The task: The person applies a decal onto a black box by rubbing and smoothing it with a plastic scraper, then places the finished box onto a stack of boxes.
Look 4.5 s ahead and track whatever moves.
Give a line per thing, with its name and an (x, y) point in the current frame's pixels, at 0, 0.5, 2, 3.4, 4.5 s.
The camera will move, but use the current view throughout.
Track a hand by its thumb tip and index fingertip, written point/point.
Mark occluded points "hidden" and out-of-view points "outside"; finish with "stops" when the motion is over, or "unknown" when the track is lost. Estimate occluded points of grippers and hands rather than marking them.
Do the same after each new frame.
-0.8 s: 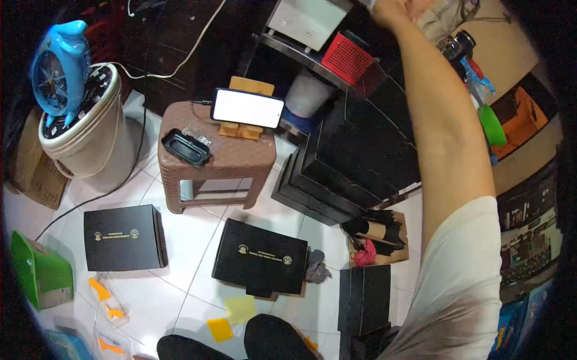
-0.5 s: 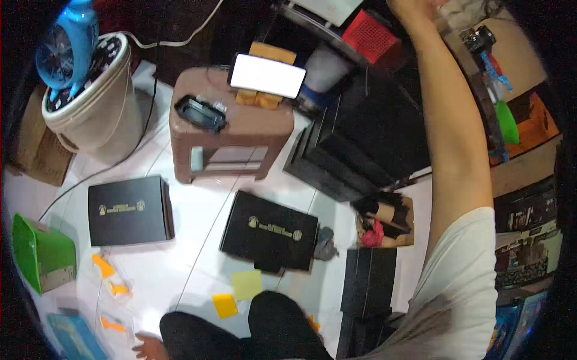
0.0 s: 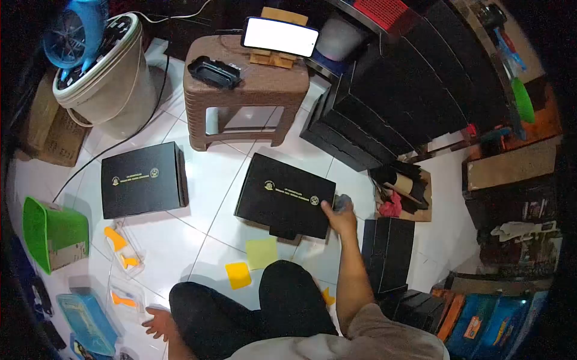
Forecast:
black box with gold decal: (286, 196) (268, 205) (481, 92) (498, 47) (498, 47)
right hand: (321, 202)/(341, 199) (294, 230)/(311, 214) (518, 183)/(512, 158) (326, 230)/(335, 216) (317, 306)/(322, 294)

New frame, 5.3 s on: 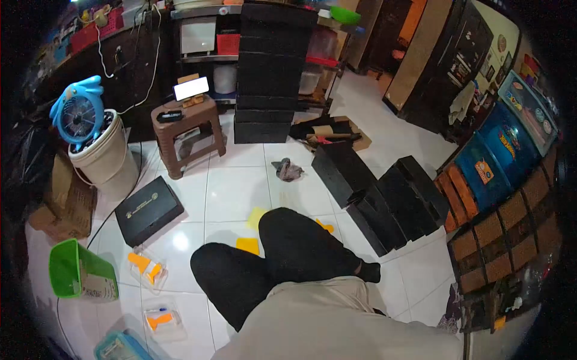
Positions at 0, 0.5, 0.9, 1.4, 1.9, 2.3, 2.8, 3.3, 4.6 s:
left hand: (213, 326)/(197, 329) (209, 333)/(192, 337) (204, 347)/(186, 351) unknown
right hand: (390, 300)/(392, 293) (382, 319)/(396, 312) (391, 316)/(403, 308) (376, 324)/(391, 317) unknown

